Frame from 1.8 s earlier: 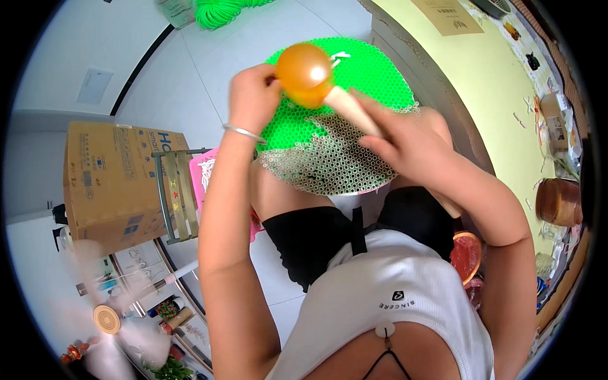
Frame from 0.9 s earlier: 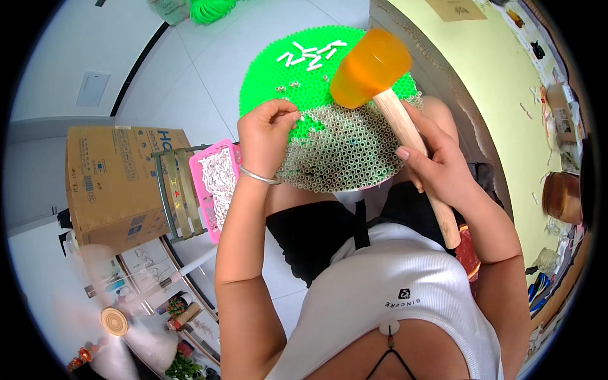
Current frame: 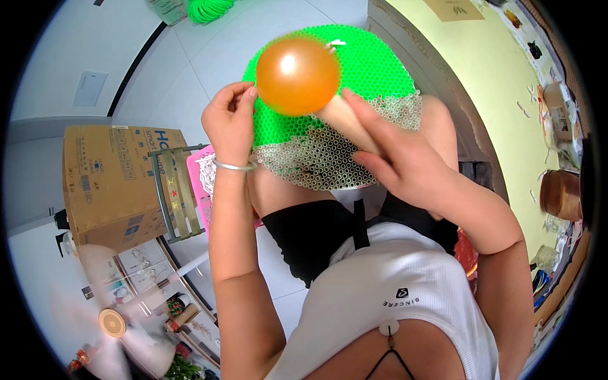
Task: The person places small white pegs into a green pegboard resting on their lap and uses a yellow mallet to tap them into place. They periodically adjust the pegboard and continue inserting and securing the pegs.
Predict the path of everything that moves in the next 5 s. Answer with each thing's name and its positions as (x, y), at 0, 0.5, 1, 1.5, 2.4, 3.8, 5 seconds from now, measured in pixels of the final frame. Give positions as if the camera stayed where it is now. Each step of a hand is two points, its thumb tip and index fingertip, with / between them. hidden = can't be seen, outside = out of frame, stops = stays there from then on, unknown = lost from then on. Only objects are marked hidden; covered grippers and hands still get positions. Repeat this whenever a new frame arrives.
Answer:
yellow mallet with wooden handle: (334, 110) (392, 133) (386, 126) (379, 128) (339, 112) (396, 123) (388, 122)
small white peg: hidden (292, 62) (283, 111) hidden hidden hidden hidden
small white peg: hidden hidden (291, 68) (291, 68) (290, 125) hidden hidden
left hand: (253, 91)/(250, 87) (285, 63)/(284, 58) (291, 110)/(290, 105) (304, 119)/(301, 116) (283, 122)/(283, 115) (284, 79)/(281, 74) (309, 124)/(309, 127)
right hand: (363, 157)/(347, 97) (405, 180)/(403, 129) (402, 177)/(398, 124) (394, 179)/(392, 125) (366, 153)/(354, 101) (407, 171)/(405, 125) (402, 169)/(399, 123)

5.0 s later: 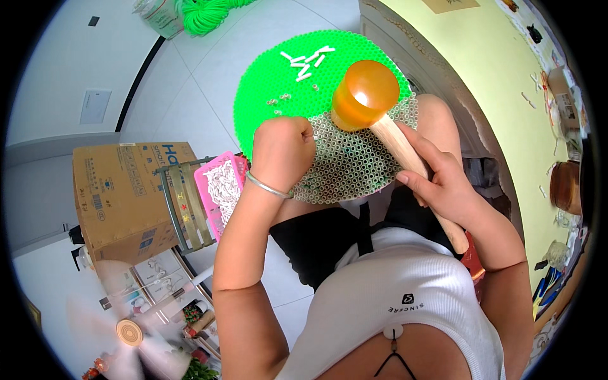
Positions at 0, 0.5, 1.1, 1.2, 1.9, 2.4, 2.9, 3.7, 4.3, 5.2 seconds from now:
yellow mallet with wooden handle: (384, 128) (372, 129) (382, 114) (386, 123) (376, 133) (385, 137) (393, 138) (379, 135) (361, 137) (404, 125)
left hand: (305, 135)/(305, 137) (300, 126)/(295, 125) (312, 141)/(309, 131) (317, 139)/(315, 131) (308, 132)/(307, 128) (278, 77)/(275, 71) (287, 99)/(286, 87) (304, 133)/(301, 133) (299, 133)/(298, 131) (317, 63)/(311, 63)
right hand: (400, 178)/(396, 128) (393, 190)/(387, 129) (396, 170)/(392, 116) (401, 174)/(398, 123) (394, 184)/(389, 130) (404, 181)/(395, 129) (408, 188)/(403, 139) (394, 186)/(391, 135) (382, 190)/(376, 136) (416, 177)/(415, 132)

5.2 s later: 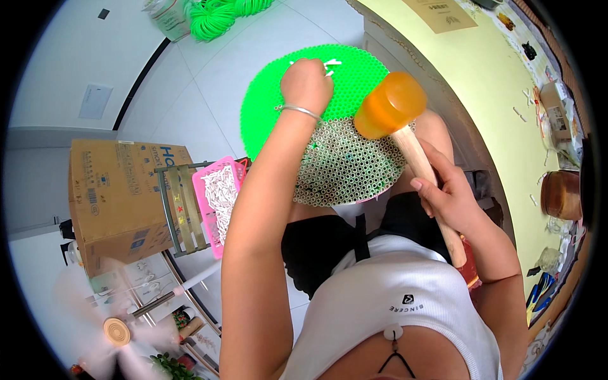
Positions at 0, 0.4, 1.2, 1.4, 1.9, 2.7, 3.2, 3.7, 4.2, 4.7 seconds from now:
yellow mallet with wooden handle: (404, 136) (398, 142) (394, 145) (377, 147) (348, 155) (388, 169) (380, 156) (339, 126) (355, 119) (319, 140)
left hand: (325, 75)/(319, 75) (302, 138)/(302, 135) (311, 145)/(313, 142) (299, 140)/(298, 134) (270, 106)/(267, 103) (288, 104)/(286, 100) (296, 131)/(293, 130) (284, 138)/(280, 129) (299, 135)/(296, 130) (254, 112)/(254, 106)
right hand: (413, 183)/(413, 142) (410, 187)/(407, 145) (406, 193)/(404, 148) (395, 197)/(391, 142) (371, 190)/(362, 141) (404, 210)/(397, 166) (396, 201)/(390, 157) (359, 180)/(354, 122) (370, 167)/(368, 124) (349, 177)/(336, 123)

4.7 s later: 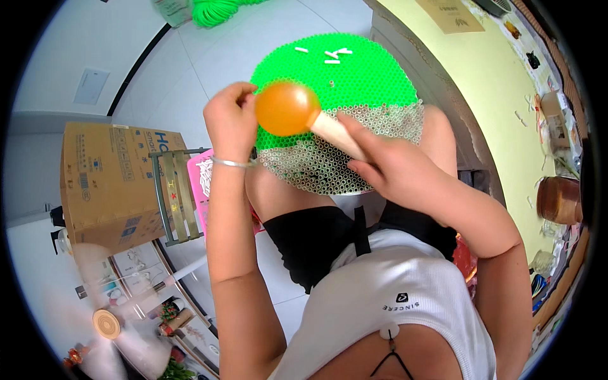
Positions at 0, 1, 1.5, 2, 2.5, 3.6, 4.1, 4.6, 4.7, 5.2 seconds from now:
yellow mallet with wooden handle: (328, 126) (390, 122) (365, 127) (376, 133) (396, 128) (361, 128) (400, 143) (397, 132) (394, 134) (333, 138)
small white peg: (332, 62) (304, 125) hidden hidden hidden hidden hidden hidden hidden hidden
small white peg: (301, 49) (301, 49) (301, 49) (305, 85) (310, 129) hidden hidden hidden hidden hidden
small white peg: hidden hidden hidden hidden (331, 55) hidden hidden (307, 131) hidden hidden
left hand: (258, 97)/(259, 91) (299, 125)/(299, 120) (290, 104)/(289, 95) (299, 54)/(300, 53) (305, 129)/(304, 125) (278, 100)/(275, 93) (327, 62)/(327, 55) (306, 131)/(303, 125) (309, 133)/(306, 127) (262, 61)/(266, 54)
right hand: (357, 165)/(346, 110) (403, 171)/(401, 129) (382, 178)/(379, 125) (393, 183)/(389, 132) (410, 177)/(408, 134) (378, 176)/(371, 122) (415, 189)/(409, 144) (412, 178)/(407, 137) (409, 180)/(404, 138) (363, 179)/(352, 128)

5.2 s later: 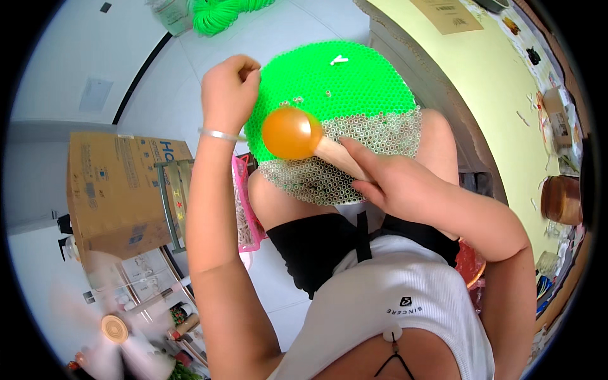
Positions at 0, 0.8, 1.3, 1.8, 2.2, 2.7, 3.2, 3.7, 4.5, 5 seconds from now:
yellow mallet with wooden handle: (330, 150) (392, 146) (368, 145) (363, 150) (397, 138) (377, 138) (368, 142) (356, 115) (502, 105) (502, 105)
small white peg: (336, 60) (292, 120) (303, 140) hidden hidden hidden hidden hidden hidden hidden
small white peg: (341, 61) (341, 61) (341, 61) (341, 61) (300, 93) (300, 138) (298, 134) hidden hidden hidden
left hand: (258, 74)/(262, 67) (297, 126)/(293, 117) (302, 142)/(301, 134) (309, 78)/(308, 71) (299, 94)/(295, 91) (299, 136)/(298, 134) (297, 135)/(295, 135) (239, 149)/(237, 146) (238, 83)/(251, 80) (221, 101)/(254, 91)
right hand: (360, 190)/(348, 140) (408, 192)/(402, 149) (389, 192)/(382, 150) (389, 190)/(379, 143) (413, 187)/(409, 144) (395, 186)/(390, 143) (386, 190)/(382, 146) (389, 156)/(381, 112) (433, 156)/(445, 128) (407, 140)/(394, 126)

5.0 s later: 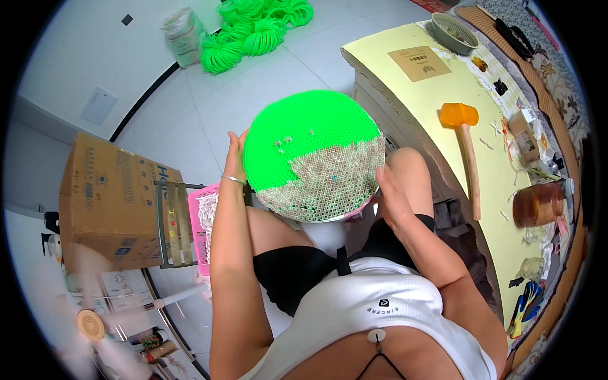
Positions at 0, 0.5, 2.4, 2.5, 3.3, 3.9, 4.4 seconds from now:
round green pegboard: (314, 156) (315, 159) (326, 173) (326, 175) (321, 172) stops
left hand: (229, 130)/(255, 127) (283, 225)/(278, 214) (246, 151)/(269, 147) (246, 152)/(269, 147) (226, 230)/(215, 225) (225, 223)/(218, 222) (191, 220)/(196, 221)
right hand: (378, 167)/(370, 160) (353, 73)/(344, 87) (380, 134)/(374, 131) (384, 135)/(378, 131) (468, 161)/(476, 145) stops

